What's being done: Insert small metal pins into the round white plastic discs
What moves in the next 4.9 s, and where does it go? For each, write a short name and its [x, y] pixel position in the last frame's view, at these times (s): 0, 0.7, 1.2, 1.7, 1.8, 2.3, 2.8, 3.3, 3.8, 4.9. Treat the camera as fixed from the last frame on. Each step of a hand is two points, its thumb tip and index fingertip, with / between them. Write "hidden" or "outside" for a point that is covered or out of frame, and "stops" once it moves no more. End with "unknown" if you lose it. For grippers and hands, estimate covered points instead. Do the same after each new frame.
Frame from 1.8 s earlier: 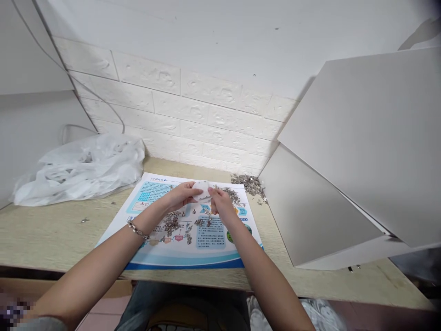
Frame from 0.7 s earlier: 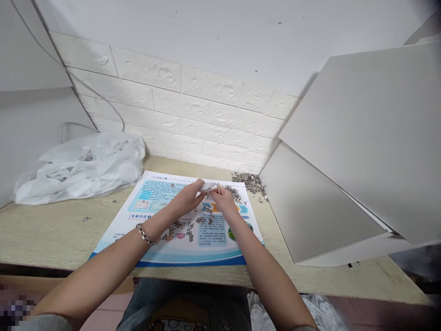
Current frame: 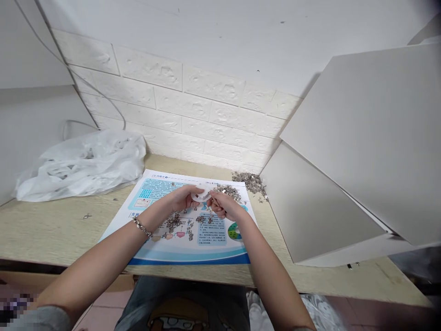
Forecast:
round white plastic disc: [201, 196] [201, 197] [200, 195] [199, 187] [200, 187] [203, 184] [200, 186] [193, 181] [188, 175] [192, 181]
left hand: [205, 192]/[207, 193] [206, 193]/[208, 196] [206, 192]/[207, 195] [206, 191]/[203, 188] [206, 191]/[202, 187] [208, 191]/[205, 184] [199, 181]/[205, 176] [191, 179]/[193, 176] [191, 179]/[187, 172] [191, 178]/[193, 177]

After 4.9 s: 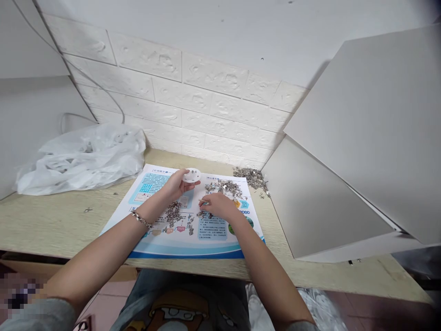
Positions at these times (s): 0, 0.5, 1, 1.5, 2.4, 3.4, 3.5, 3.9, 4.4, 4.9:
round white plastic disc: [192, 176] [194, 179] [207, 193] [206, 196] [211, 193] [208, 193] [207, 192] [210, 193] [217, 198] [217, 199]
left hand: [191, 173]/[193, 172] [190, 168]/[197, 173] [206, 191]/[212, 187] [209, 193]/[212, 195] [210, 195]/[216, 183] [208, 199]/[217, 183] [207, 199]/[216, 184] [208, 196]/[216, 182] [217, 201]/[222, 187] [216, 202]/[219, 188]
right hand: [202, 207]/[201, 207] [202, 206]/[207, 208] [216, 180]/[217, 184] [210, 186]/[212, 191] [214, 184]/[214, 187] [213, 188]/[214, 191] [211, 189]/[214, 192] [214, 183]/[217, 192] [219, 176]/[224, 190] [221, 175]/[228, 190]

